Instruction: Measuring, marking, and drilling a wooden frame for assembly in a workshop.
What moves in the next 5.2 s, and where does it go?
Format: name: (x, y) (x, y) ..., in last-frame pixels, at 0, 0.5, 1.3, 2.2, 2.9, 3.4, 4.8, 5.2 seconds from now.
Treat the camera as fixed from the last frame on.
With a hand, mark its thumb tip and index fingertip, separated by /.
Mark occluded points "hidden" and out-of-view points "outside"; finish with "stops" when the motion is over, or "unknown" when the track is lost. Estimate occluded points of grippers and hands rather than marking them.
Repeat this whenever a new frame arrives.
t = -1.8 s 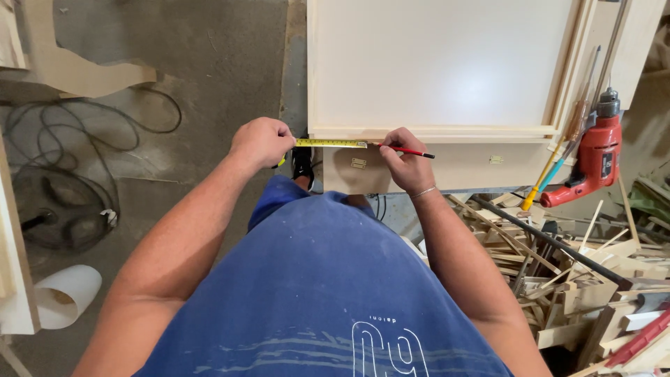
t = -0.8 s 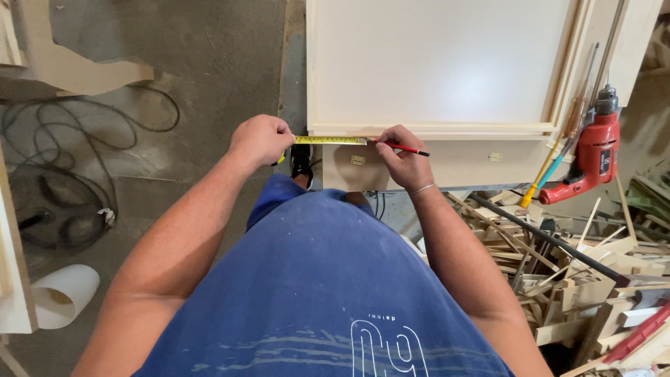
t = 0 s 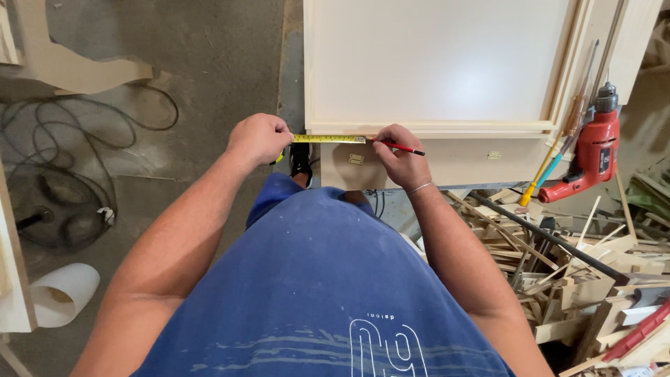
yellow and black tape measure: (278, 156) (255, 161) (303, 191) hidden hidden hidden hidden hidden
red pencil: (398, 147) (397, 146) (360, 163) hidden hidden hidden hidden hidden
small brass hinge: (356, 158) (356, 158) (356, 158) (356, 158) (356, 158) (356, 158) (402, 174) (368, 141)
left hand: (284, 140)/(288, 145) (272, 149)/(271, 152) (323, 167)/(323, 156) outside outside outside (335, 143)/(338, 128) (359, 149)/(358, 136)
right hand: (378, 143)/(376, 139) (376, 143)/(376, 140) (356, 177)/(355, 182) unknown

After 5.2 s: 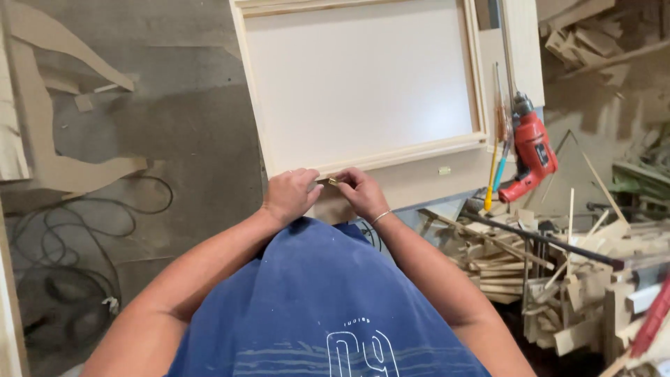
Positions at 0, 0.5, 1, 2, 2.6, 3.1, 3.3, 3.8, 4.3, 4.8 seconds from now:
left hand: (320, 189)/(317, 178) (322, 183)/(324, 179) (323, 187)/(318, 179) (317, 195)/(314, 193) (324, 183)/(320, 182) stops

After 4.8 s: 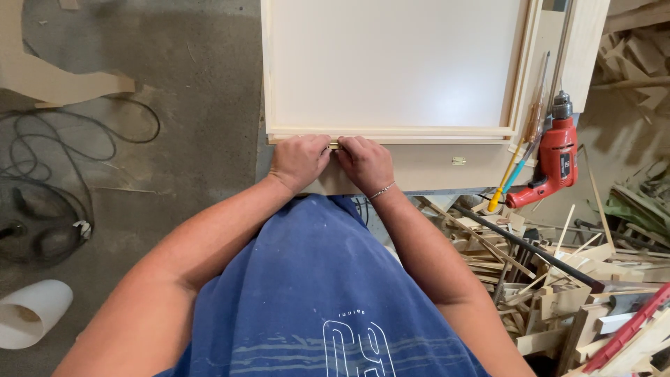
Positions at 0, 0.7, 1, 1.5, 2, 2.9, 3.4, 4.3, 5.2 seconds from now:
red electric drill: (557, 153) (557, 153) (557, 153) (557, 153) (557, 153) (563, 156) (658, 218) (372, 168) (357, 165)
right hand: (338, 153)/(341, 143) (338, 152)/(341, 144) (339, 152)/(341, 144) (340, 150)/(341, 144) (489, 169)/(496, 163) (561, 183)/(538, 181) (625, 259)/(606, 227) (413, 213)/(432, 165) (402, 208)/(419, 160)

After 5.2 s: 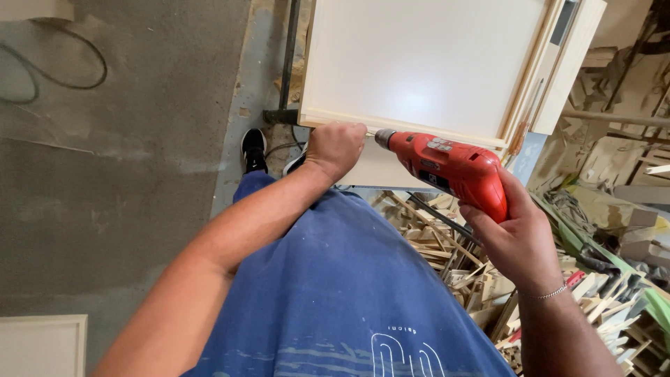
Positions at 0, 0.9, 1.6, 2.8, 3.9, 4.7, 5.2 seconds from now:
red electric drill: (448, 168) (449, 168) (447, 166) (446, 168) (441, 158) (429, 163) outside
right hand: (467, 210)/(483, 166) (467, 210)/(480, 169) (467, 208)/(483, 165) (467, 214)/(484, 165) (458, 202)/(471, 156) (448, 209)/(465, 156) outside

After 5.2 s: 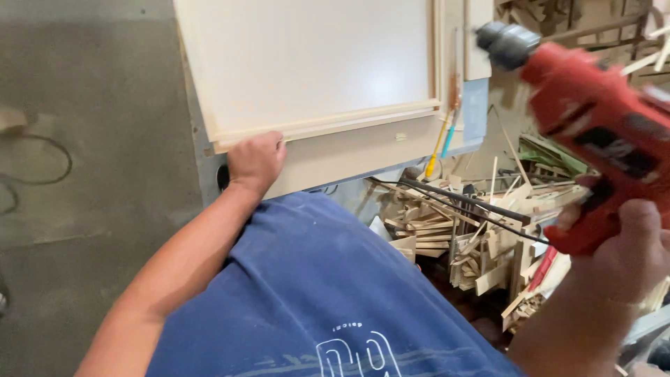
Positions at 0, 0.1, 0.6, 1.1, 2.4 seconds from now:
red electric drill: (597, 126) outside (508, 120) (492, 104) (505, 117)
left hand: (281, 145)/(275, 150) (282, 143)/(276, 149) (282, 145)/(277, 137) (278, 146)/(274, 137) (282, 144)/(280, 135)
right hand: (627, 205)/(640, 162) outside/(655, 160) (509, 144)/(490, 148) (489, 130)/(472, 134) (380, 142)/(376, 133)

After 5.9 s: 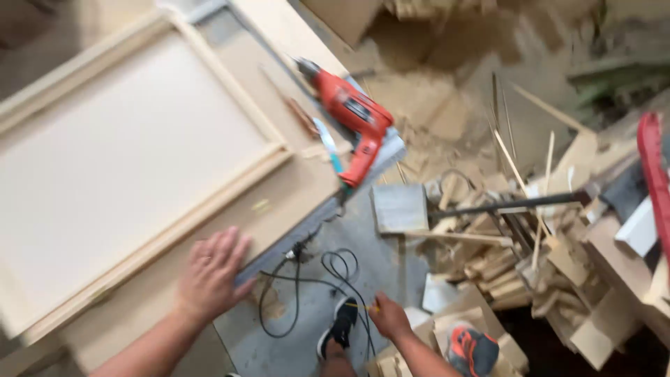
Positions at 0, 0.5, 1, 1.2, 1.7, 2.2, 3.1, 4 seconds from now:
yellow screwdriver: (366, 308) (281, 301) (163, 292) (76, 299) (17, 284) (15, 267) (9, 270) (10, 280)
left hand: (258, 280)/(251, 238) (149, 340)/(148, 343) (23, 348)/(26, 352) outside outside outside outside outside

